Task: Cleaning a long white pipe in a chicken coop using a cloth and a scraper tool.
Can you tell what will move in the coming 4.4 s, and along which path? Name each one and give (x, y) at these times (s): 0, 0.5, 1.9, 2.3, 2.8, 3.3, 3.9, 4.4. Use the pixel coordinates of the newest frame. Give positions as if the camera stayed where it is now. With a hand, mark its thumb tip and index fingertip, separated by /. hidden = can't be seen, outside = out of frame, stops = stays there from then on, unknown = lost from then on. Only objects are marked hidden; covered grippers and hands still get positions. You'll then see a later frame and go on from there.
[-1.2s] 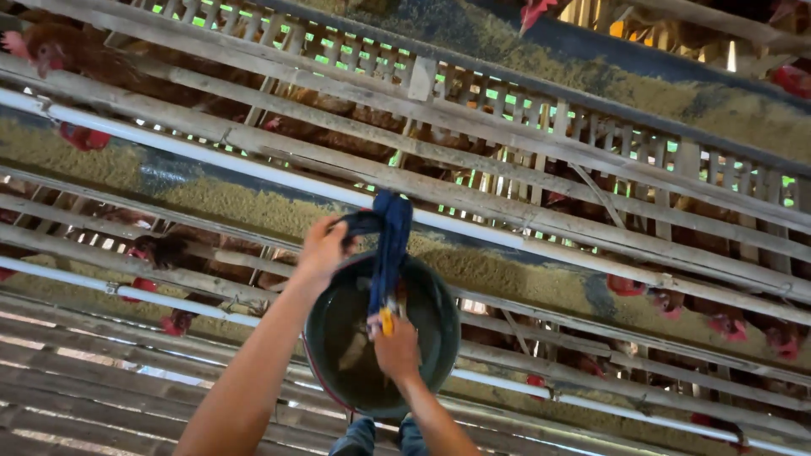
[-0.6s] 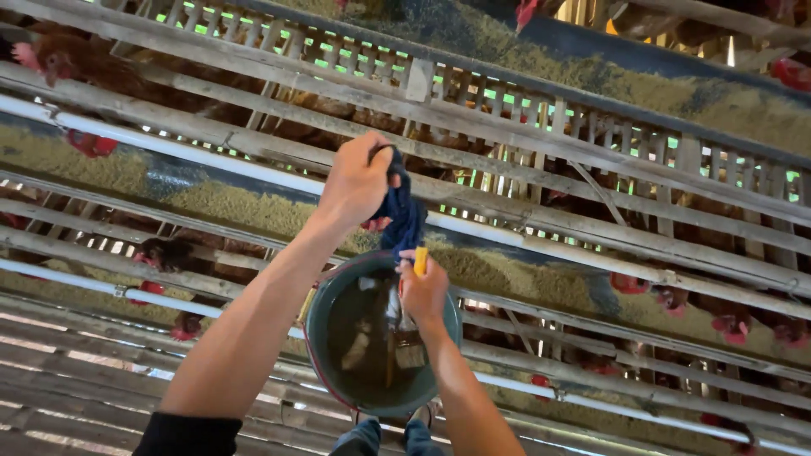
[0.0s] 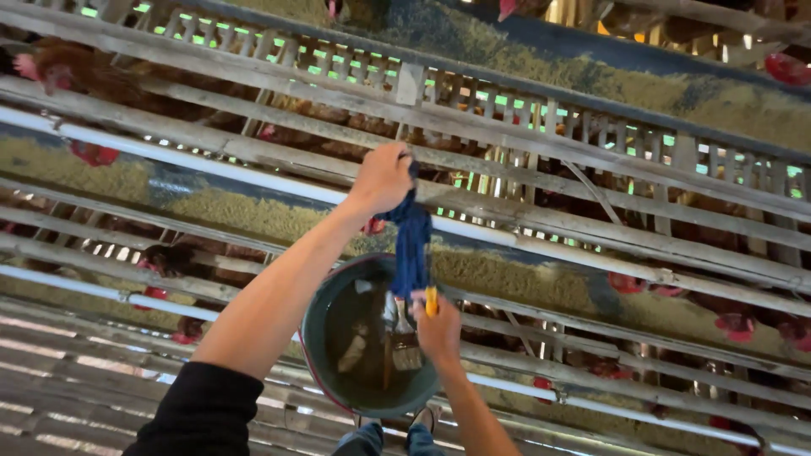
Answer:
dark blue cloth: (411, 234) (450, 267) (388, 208) (499, 255) (481, 265) (481, 265) (476, 283) (470, 346)
yellow-handled scraper: (431, 295) (484, 302) (453, 272) (542, 329) (520, 308) (493, 345) (497, 277) (501, 300)
left hand: (404, 155)/(408, 170) (462, 229)/(462, 233) (352, 131)/(352, 126) (488, 241)/(494, 245) (464, 360)/(470, 351) (443, 328)/(456, 322) (447, 398)/(458, 393) (442, 386)/(449, 375)
right hand: (416, 305)/(412, 296) (466, 312)/(463, 304) (438, 280)/(433, 271) (531, 335)/(527, 326) (508, 309)/(503, 300) (491, 351)/(481, 340) (488, 280)/(481, 272) (470, 320)/(465, 310)

